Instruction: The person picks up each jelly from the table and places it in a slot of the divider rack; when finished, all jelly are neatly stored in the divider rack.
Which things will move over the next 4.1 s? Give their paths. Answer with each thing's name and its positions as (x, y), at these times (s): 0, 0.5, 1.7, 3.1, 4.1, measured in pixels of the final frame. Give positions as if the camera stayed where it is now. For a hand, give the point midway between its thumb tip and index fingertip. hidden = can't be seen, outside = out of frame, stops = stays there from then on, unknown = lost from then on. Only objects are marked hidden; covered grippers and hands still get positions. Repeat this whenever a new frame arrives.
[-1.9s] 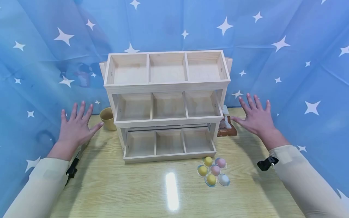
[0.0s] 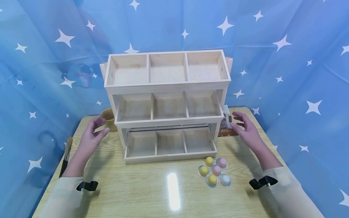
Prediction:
pink jelly cup: (222, 163) (222, 163) (222, 162) (216, 148) (169, 148)
left hand: (108, 122) (121, 130) (127, 134) stops
right hand: (236, 118) (235, 133) (225, 162) (218, 148) (172, 149)

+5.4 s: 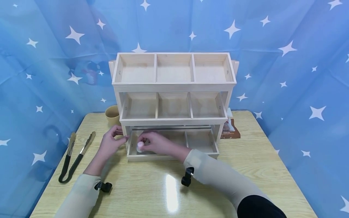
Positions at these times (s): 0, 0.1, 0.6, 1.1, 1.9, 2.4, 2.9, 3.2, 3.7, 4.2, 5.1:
pink jelly cup: (218, 171) (218, 171) (218, 171) (218, 171) (218, 171) (218, 171) (218, 171) (218, 171) (220, 169) (220, 162) (189, 148)
right hand: (142, 147) (141, 148) (139, 148) (141, 146) (195, 155) (218, 160) (221, 168) (221, 170) (222, 169) (223, 162) (192, 148)

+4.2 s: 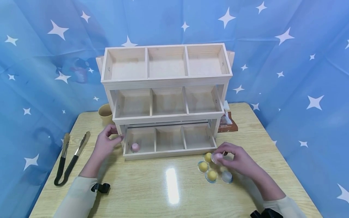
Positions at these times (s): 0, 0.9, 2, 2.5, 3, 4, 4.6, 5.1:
pink jelly cup: (218, 157) (186, 144) (149, 143) (143, 144) (143, 144) stops
right hand: (220, 158) (189, 145) (150, 144) (145, 144) (145, 146) (153, 146) (183, 149) (207, 150)

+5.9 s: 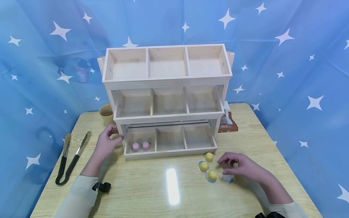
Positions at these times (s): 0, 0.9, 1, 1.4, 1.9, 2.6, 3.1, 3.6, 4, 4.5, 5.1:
pale blue jelly cup: (227, 177) (225, 170) (225, 169) (224, 163) (212, 155) (188, 146) (170, 142) (163, 143) (161, 146) (165, 146) (165, 146)
right hand: (225, 168) (225, 171) (225, 171) (224, 164) (214, 157) (192, 148) (174, 144) (168, 144) (166, 144) (169, 143) (191, 146)

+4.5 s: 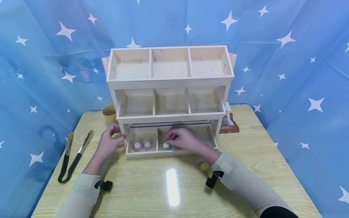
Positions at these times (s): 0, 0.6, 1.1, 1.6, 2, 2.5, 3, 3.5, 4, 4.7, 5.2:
yellow jelly cup: (213, 176) (213, 176) (213, 176) (213, 176) (213, 176) (214, 175) (216, 170) (208, 153) (194, 144) (179, 140) (176, 142)
right hand: (171, 143) (193, 146) (208, 157) (215, 169) (215, 177) (216, 179) (217, 173) (210, 156) (196, 147) (181, 142) (178, 143)

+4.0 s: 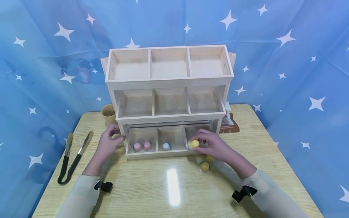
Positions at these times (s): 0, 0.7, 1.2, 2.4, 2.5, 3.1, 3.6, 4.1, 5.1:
yellow jelly cup: (194, 144) (179, 141) (176, 142) (176, 145) stops
right hand: (196, 147) (181, 143) (178, 144) (183, 142) (186, 142) (205, 148) (213, 156) (215, 161) (214, 167)

